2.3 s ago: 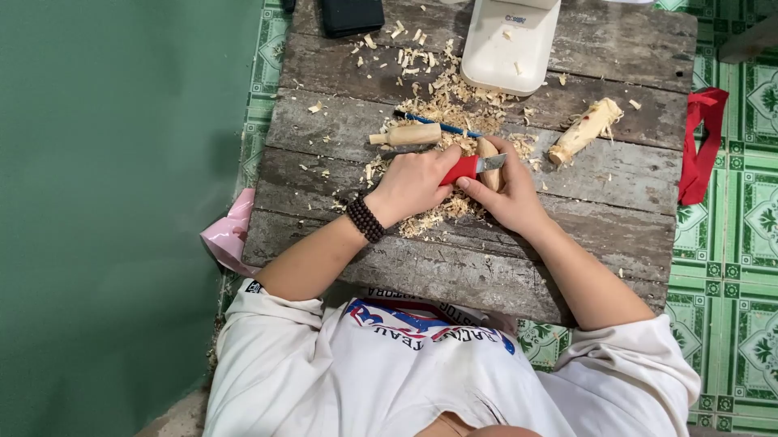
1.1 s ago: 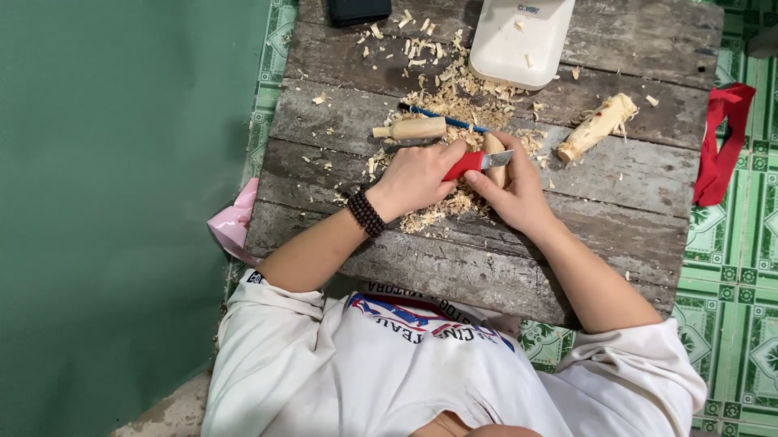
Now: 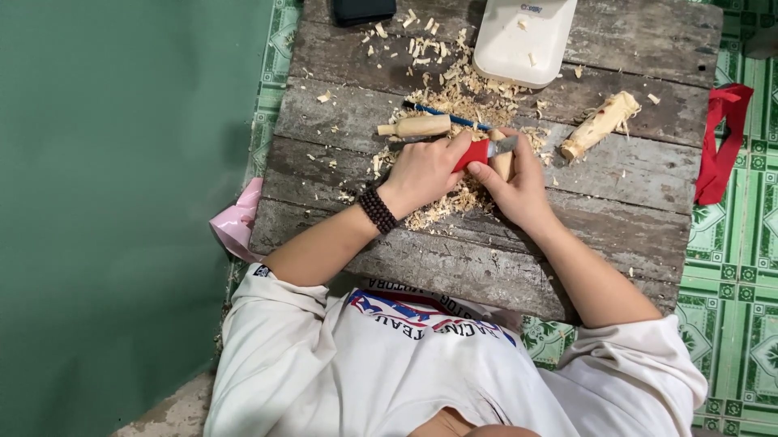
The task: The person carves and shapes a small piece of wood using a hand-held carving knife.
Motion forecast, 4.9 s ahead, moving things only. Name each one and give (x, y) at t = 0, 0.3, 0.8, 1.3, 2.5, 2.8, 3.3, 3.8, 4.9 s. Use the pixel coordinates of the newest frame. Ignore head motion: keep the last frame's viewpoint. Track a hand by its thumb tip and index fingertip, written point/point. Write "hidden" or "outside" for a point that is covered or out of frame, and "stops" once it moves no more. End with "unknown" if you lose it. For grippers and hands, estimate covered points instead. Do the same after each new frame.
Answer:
red-handled carving knife: (479, 152) (482, 160) (480, 159) (479, 152) (481, 150) (482, 160) (478, 149) (475, 162) (473, 171)
left hand: (457, 167)/(463, 143) (455, 171)/(464, 152) (455, 172)/(466, 150) (457, 168)/(469, 142) (463, 165)/(459, 148) (475, 182)/(465, 155) (478, 158)/(464, 149) (464, 175)/(460, 147) (464, 184)/(467, 157)
right hand: (472, 170)/(495, 138) (466, 172)/(500, 128) (468, 169)/(502, 125) (472, 167)/(497, 129) (469, 162)/(490, 140) (471, 165)/(506, 123) (474, 156)/(492, 129) (472, 175)/(493, 126) (465, 187)/(497, 134)

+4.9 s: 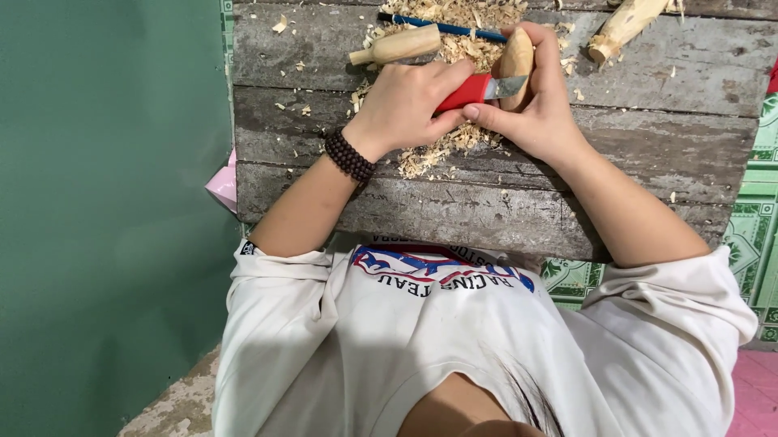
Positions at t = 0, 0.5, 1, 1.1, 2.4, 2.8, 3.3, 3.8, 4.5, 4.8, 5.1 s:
red-handled carving knife: (477, 89) (480, 81) (480, 78) (477, 82) (477, 58) (482, 67) (480, 54) (481, 64) (476, 69) (467, 71) (469, 66)
small tapered piece of wood: (515, 69) (514, 63) (520, 66) (516, 71) (513, 69) (516, 57) (518, 48) (517, 55) (514, 59) stops
left hand: (465, 107)/(466, 70) (465, 93)/(461, 61) (474, 98)/(464, 56) (468, 102)/(459, 65) (468, 86)/(460, 54) (471, 89)/(459, 63) (467, 81)/(455, 55) (461, 87)/(458, 68) (458, 99)/(461, 52) (452, 97)/(447, 70) (452, 90)/(446, 67)
right hand: (466, 112)/(506, 32) (470, 100)/(502, 34) (476, 94)/(504, 42) (472, 102)/(501, 44) (469, 76)/(494, 47) (473, 77)/(496, 35) (472, 72)/(497, 33) (459, 83)/(497, 26) (461, 85)/(508, 24) stops

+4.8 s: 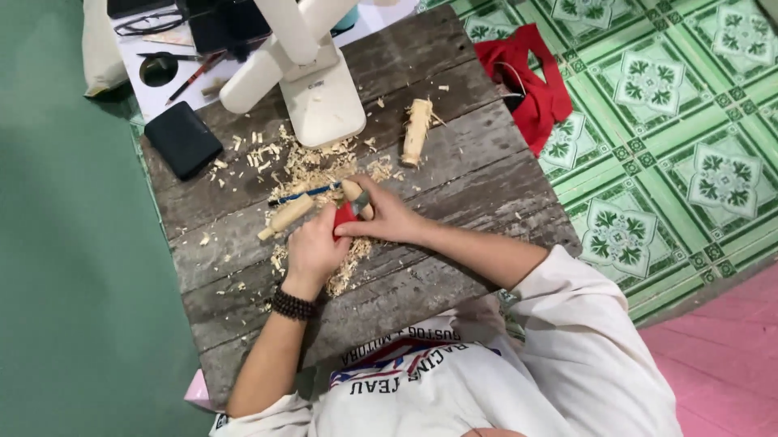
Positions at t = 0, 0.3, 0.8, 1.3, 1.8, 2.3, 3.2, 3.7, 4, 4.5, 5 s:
red-handled carving knife: (346, 214) (345, 211) (340, 210) (351, 221) (349, 217) (354, 227) (353, 226) (343, 216) stops
left hand: (344, 234)/(334, 219) (341, 230)/(331, 218) (340, 233)/(325, 217) (341, 231)/(324, 217) (340, 229)/(319, 208) (345, 241)/(324, 216) (344, 243)/(325, 219) (337, 230)/(314, 200) (342, 236)/(322, 214) stops
right hand: (335, 232)/(342, 181) (331, 230)/(344, 183) (330, 226)/(347, 206) (341, 238)/(336, 199) (338, 231)/(338, 204) (363, 232)/(343, 206) (344, 245)/(339, 200) (338, 225)/(338, 202) (344, 237)/(338, 199) (348, 238)/(341, 193) (344, 230)/(345, 194)

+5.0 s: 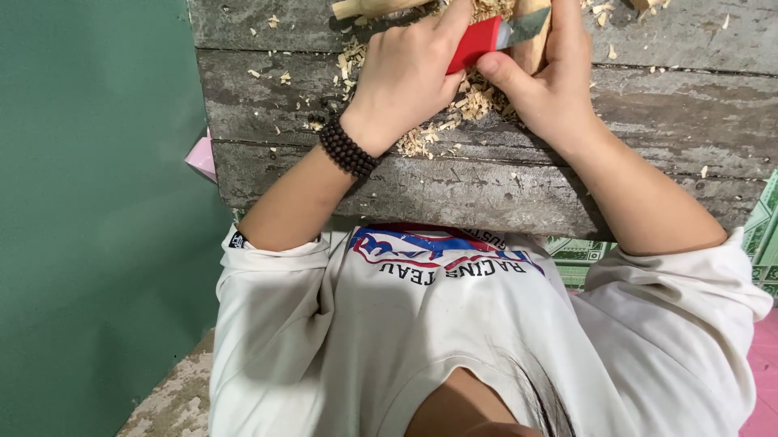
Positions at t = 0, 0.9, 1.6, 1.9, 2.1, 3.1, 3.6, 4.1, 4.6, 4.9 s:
red-handled carving knife: (484, 38) (479, 54) (486, 59) (486, 47) (486, 22) (475, 42) (479, 56) (475, 29) (477, 32) (477, 40)
small tapered piece of wood: (530, 28) (530, 36) (529, 43) (526, 36) (533, 37) (533, 46) (527, 47) (517, 53) (530, 30) (528, 28)
left hand: (451, 61)/outside (457, 73)/(452, 15) (457, 78)/(455, 20) (451, 63)/(451, 21) (459, 41)/outside (451, 56)/(449, 15) (453, 69)/(454, 19) (453, 42)/(440, 22) (461, 54)/(451, 23) (461, 68)/(448, 35)
right hand: (481, 55)/outside (476, 85)/outside (472, 87)/(520, 4) (471, 71)/(514, 7) (490, 45)/(511, 13) (503, 57)/(523, 24) (479, 88)/(521, 2) (492, 53)/(505, 39) (497, 44)/(512, 3) (501, 53)/(510, 12)

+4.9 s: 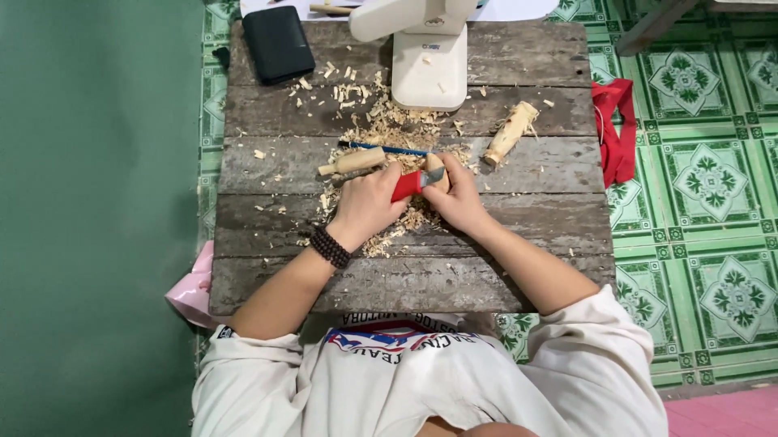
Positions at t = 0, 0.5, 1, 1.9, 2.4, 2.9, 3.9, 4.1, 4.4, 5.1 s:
red-handled carving knife: (411, 183) (414, 187) (411, 185) (424, 194) (422, 191) (419, 185) (417, 181) (414, 192) stops
left hand: (404, 200)/(392, 182) (399, 200)/(394, 183) (398, 203)/(392, 183) (412, 206)/(398, 184) (427, 210)/(407, 177) (416, 198)/(406, 165) (405, 197)/(398, 167) (404, 206)/(399, 175) (409, 202)/(399, 177) (403, 204)/(399, 177)
right hand: (425, 188)/(425, 166) (410, 209)/(419, 161) (403, 198)/(423, 168) (411, 205)/(425, 159) (415, 205)/(429, 158) (416, 197)/(424, 157) (414, 197)/(424, 169) (410, 210)/(423, 162) stops

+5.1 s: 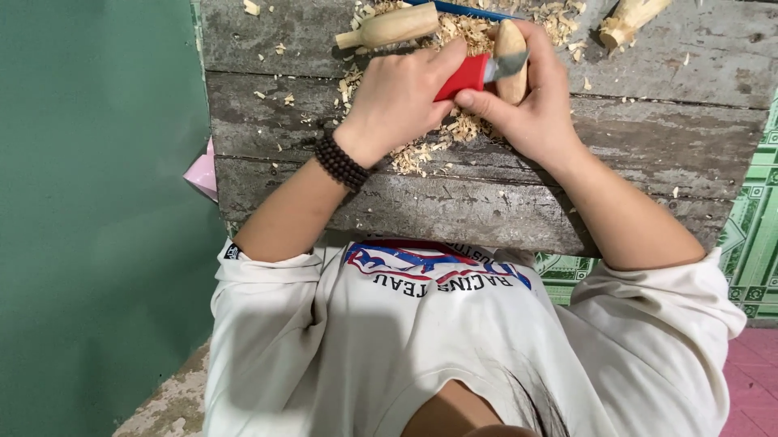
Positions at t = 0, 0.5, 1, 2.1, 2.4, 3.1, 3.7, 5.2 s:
red-handled carving knife: (473, 72) (465, 67) (449, 48) (473, 56) (472, 71) (474, 66) (476, 68) (464, 71)
small tapered piece of wood: (511, 61) (509, 61) (517, 47) (510, 42) (510, 49) stops
left hand: (450, 87)/(454, 45) (448, 86)/(449, 41) (438, 59)/(429, 11) (444, 67)/(449, 23) (439, 83)/(453, 35) (436, 65)/(446, 25) (443, 77)/(451, 35) (432, 78)/(444, 28)
right hand: (459, 99)/(496, 31) (462, 94)/(503, 23) (494, 74)/(513, 6) (457, 82)/(501, 6) (460, 96)/(508, 4) (461, 90)/(510, 7) (462, 91)/(517, 5) (489, 83)/(498, 31)

